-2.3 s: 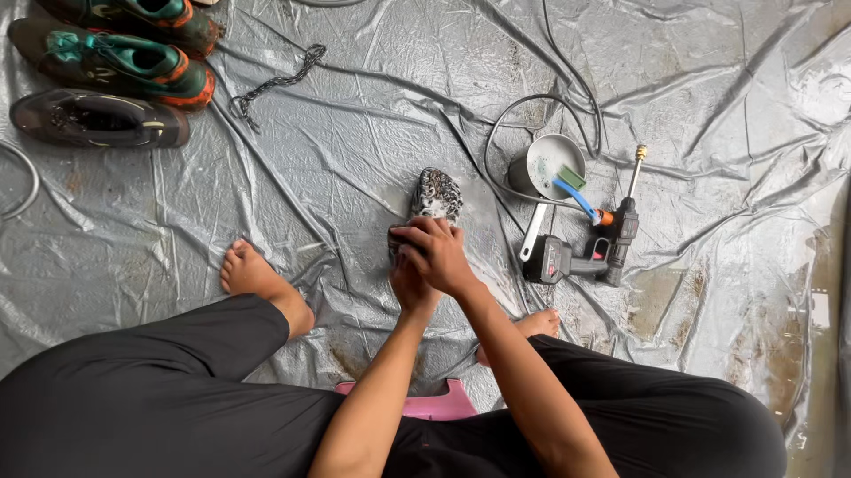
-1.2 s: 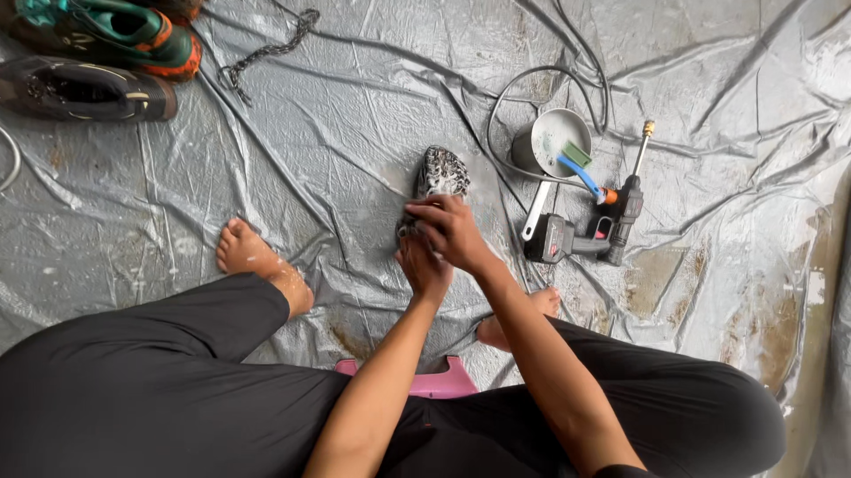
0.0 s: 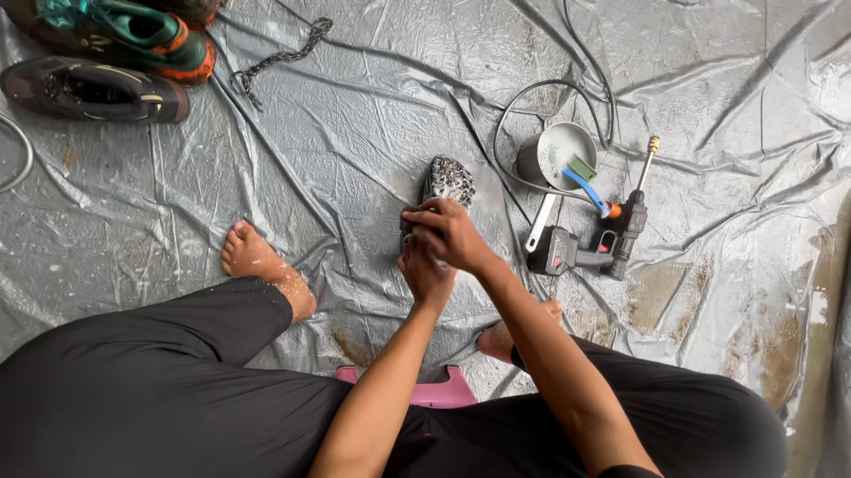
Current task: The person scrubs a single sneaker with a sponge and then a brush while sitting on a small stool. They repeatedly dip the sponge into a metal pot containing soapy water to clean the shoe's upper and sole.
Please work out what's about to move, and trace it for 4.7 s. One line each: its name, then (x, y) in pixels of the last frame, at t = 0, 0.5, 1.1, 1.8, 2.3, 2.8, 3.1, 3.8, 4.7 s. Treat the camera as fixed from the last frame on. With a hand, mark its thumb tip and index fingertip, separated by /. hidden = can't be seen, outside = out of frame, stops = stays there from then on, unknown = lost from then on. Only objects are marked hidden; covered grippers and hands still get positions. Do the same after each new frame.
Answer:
small dark scrub brush: (418, 219) (464, 211) (422, 224) (444, 217) (448, 204) (424, 227) (431, 213) (441, 214) (469, 219)
left hand: (455, 258)/(429, 234) (464, 270)/(427, 240) (462, 263)/(429, 238) (460, 265)/(428, 230) (453, 260)/(420, 217) (446, 256)/(414, 213) (452, 256)/(420, 224) (461, 258)/(427, 228) (463, 254)/(430, 223)
right hand: (417, 237)/(406, 224) (461, 222)/(452, 206) (421, 242)/(409, 227) (441, 228)/(429, 211) (441, 208)/(432, 190) (427, 239)/(413, 224) (427, 222)/(418, 209) (433, 224)/(424, 207) (466, 233)/(456, 216)

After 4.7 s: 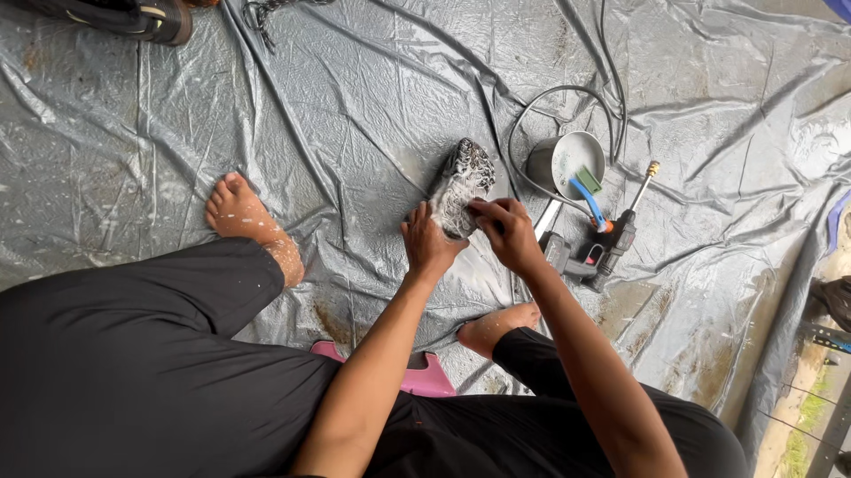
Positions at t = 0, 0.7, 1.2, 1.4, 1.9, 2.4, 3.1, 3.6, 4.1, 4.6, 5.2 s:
soapy black sneaker: (460, 189) (460, 186) (460, 184) (461, 184) (459, 182) (459, 183) (466, 184) (468, 190) (466, 188) (467, 190) (484, 190)
small dark scrub brush: (484, 214) (481, 212) (460, 200) (481, 222) (474, 198) (472, 213) (449, 212) (475, 214) (462, 207) (479, 216) (564, 164)
left hand: (470, 247)/(441, 210) (471, 243)/(441, 214) (474, 245)/(442, 215) (474, 238)/(441, 210) (474, 242)/(440, 213) (469, 239)/(438, 204) (464, 239)/(448, 211) (469, 254)/(445, 198) (475, 248)/(444, 203) (470, 252)/(444, 210) (491, 255)/(461, 190)
right hand: (478, 227)/(472, 208) (477, 225)/(470, 207) (456, 211)/(447, 192) (485, 241)/(470, 227) (467, 209)/(457, 193) (473, 230)/(467, 214) (448, 230)/(435, 214) (473, 229)/(465, 212) (459, 224)/(453, 210) (473, 231)/(466, 216) (561, 157)/(572, 161)

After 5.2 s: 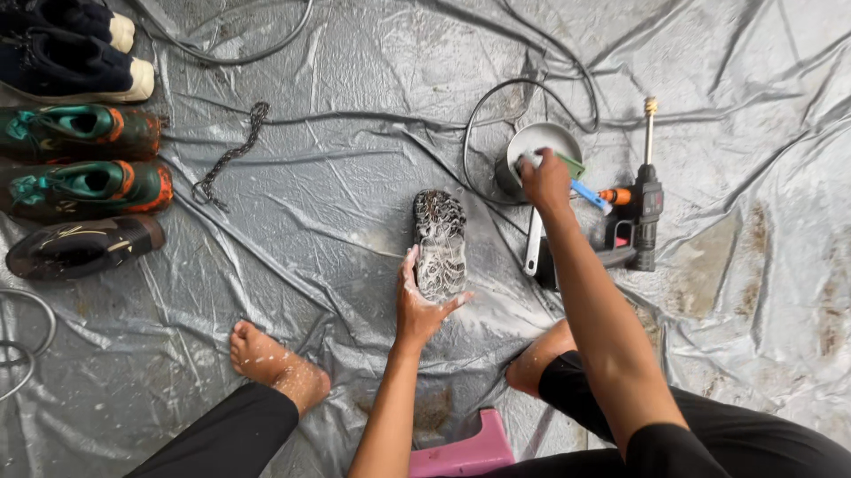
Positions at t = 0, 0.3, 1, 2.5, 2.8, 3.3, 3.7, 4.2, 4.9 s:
soapy black sneaker: (439, 246) (438, 249) (437, 260) (396, 295) (434, 315) (435, 312) (408, 261) (387, 265) (383, 292)
small dark scrub brush: (529, 162) (523, 172) (470, 248) (431, 248) (418, 275) (435, 274) (399, 281) (428, 246) (416, 290)
left hand: (473, 307)/(418, 255) (453, 280)/(409, 253) (443, 248)/(421, 238) (332, 279)/(373, 293) (390, 306)/(449, 307) (383, 312)/(458, 292) (376, 274)/(445, 256) (362, 265)/(414, 256) (371, 301)/(381, 282)
right hand: (521, 159)/(537, 154) (499, 163)/(522, 159) (462, 239)/(470, 229) (430, 261)/(446, 246) (416, 295)/(420, 264) (437, 281)/(433, 260) (397, 291)/(417, 263) (407, 263)/(432, 239) (400, 296)/(419, 282)

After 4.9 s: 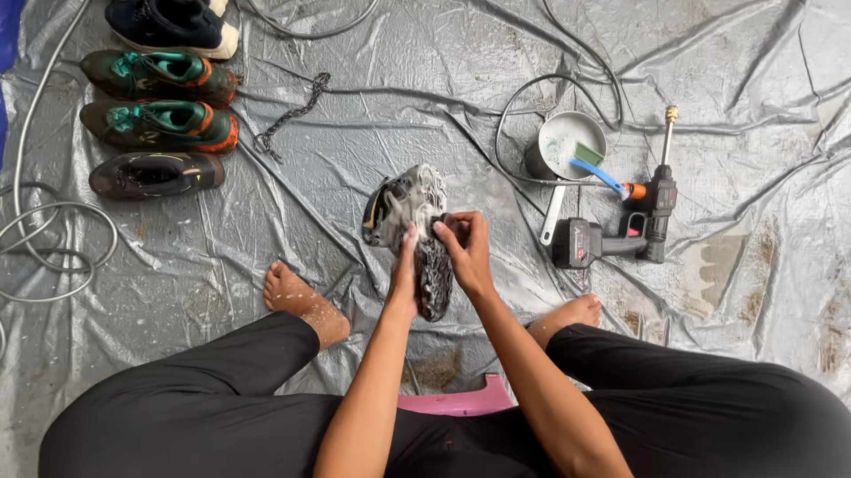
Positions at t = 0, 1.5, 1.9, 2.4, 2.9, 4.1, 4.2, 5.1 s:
small dark scrub brush: (451, 231) (447, 214) (466, 215) (454, 203) (462, 217) (455, 218) (453, 219) (460, 233)
left hand: (410, 236)/(416, 231) (424, 213)/(424, 227) (418, 228)/(416, 238) (440, 221)/(433, 241) (436, 230)/(428, 256) (422, 214)/(425, 232) (420, 219)/(425, 233) (411, 222)/(419, 220)
right hand: (437, 233)/(453, 227) (422, 217)/(444, 204) (446, 210)/(467, 210) (434, 204)/(458, 197) (449, 205)/(465, 210) (445, 216)/(456, 212) (441, 219)/(453, 211) (451, 226)/(458, 228)

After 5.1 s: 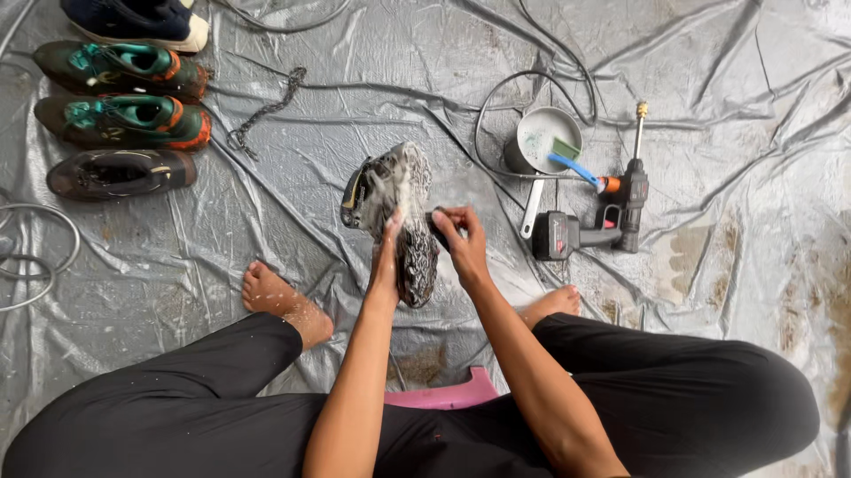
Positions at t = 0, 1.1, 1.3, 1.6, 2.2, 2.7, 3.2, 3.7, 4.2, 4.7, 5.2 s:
soapy black sneaker: (400, 219) (396, 214) (408, 222) (403, 218) (407, 218) (418, 226) (415, 220) (429, 219) (409, 210) (397, 209) (399, 214)
small dark scrub brush: (443, 228) (430, 196) (442, 200) (446, 206) (451, 219) (437, 206) (453, 206) (480, 191) (462, 203) (435, 206) (433, 217)
left hand: (394, 218)/(401, 217) (426, 219)/(411, 228) (431, 238)/(403, 249) (419, 237)/(395, 250) (399, 217)/(395, 231) (406, 212)/(435, 211) (402, 219)/(434, 223) (445, 247)/(437, 221) (454, 261)/(401, 225) (435, 244)/(374, 206) (431, 251)/(378, 219)
right hand: (434, 221)/(441, 223) (408, 205)/(428, 188) (423, 204)/(443, 192) (433, 208)/(446, 203) (441, 210)/(448, 215) (414, 213)/(434, 201) (437, 211)/(453, 203) (476, 168)/(468, 169) (446, 190)/(449, 196) (410, 219)/(424, 215) (420, 211)/(439, 219)

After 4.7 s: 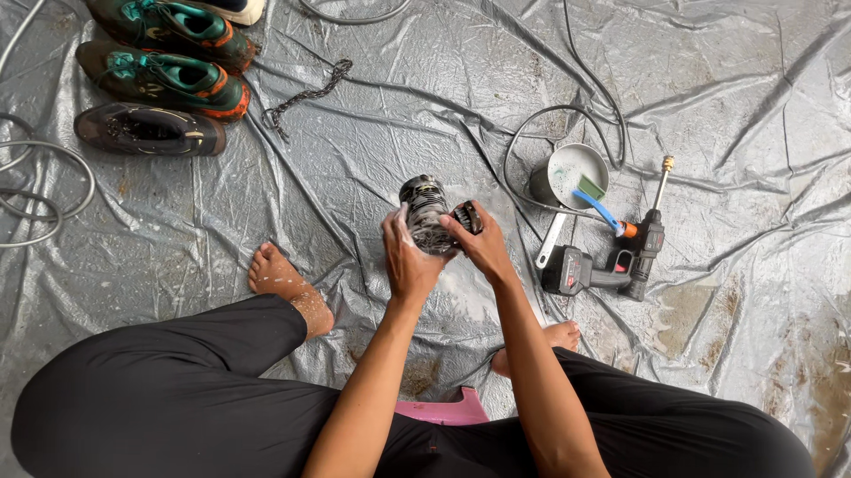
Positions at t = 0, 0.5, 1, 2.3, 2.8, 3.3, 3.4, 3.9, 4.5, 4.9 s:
soapy black sneaker: (427, 215) (427, 221) (432, 225) (444, 231) (433, 230) (423, 232) (420, 236) (419, 252) (390, 265) (388, 268)
small dark scrub brush: (465, 219) (462, 229) (461, 227) (473, 232) (457, 225) (462, 259) (455, 252) (434, 239) (418, 248) (409, 247)
left hand: (458, 256)/(405, 208) (452, 262)/(407, 222) (458, 265)/(411, 225) (480, 267)/(434, 225) (467, 259)/(424, 222) (449, 267)/(420, 227) (444, 272)/(413, 228) (421, 259)/(413, 230) (410, 279)/(382, 237) (403, 272)/(378, 238)
right hand: (439, 228)/(452, 226) (452, 221)/(466, 233) (453, 216)/(461, 225) (453, 235)/(485, 237) (444, 217)/(461, 228) (462, 232)/(467, 254) (456, 228)/(459, 247) (425, 234)/(433, 243) (400, 254)/(426, 246) (389, 256)/(415, 246)

